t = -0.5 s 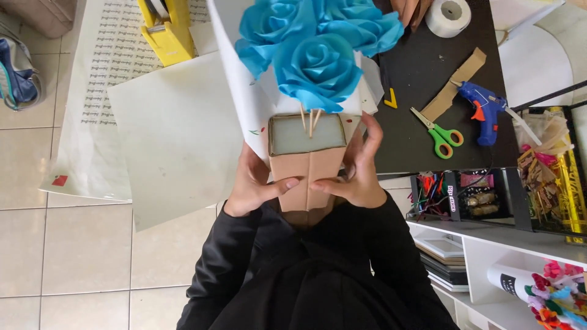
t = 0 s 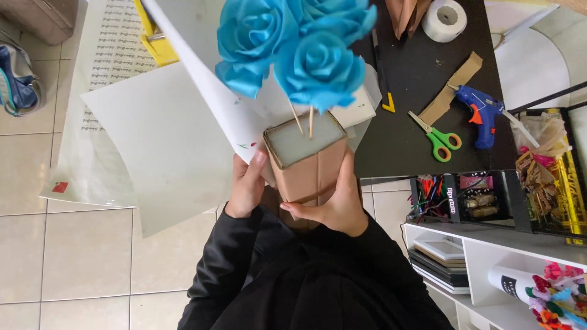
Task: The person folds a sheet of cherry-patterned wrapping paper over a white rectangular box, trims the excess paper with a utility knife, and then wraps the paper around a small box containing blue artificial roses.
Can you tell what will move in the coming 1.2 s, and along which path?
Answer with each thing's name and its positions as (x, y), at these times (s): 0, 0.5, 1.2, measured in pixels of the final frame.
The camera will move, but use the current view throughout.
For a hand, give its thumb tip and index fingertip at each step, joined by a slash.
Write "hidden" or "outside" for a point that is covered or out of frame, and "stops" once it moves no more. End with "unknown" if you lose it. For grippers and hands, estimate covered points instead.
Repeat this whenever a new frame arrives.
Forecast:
cardboard box with blue artificial roses: (310, 160) (367, 153) (453, 112)
cherry-patterned wrapping paper: (240, 103) (253, 78) (278, 100)
left hand: (263, 152)/(266, 128) (264, 128)/(254, 109) (238, 143)/(203, 126)
right hand: (287, 208)/(332, 141) (364, 197)/(369, 131) (430, 146)/(472, 106)

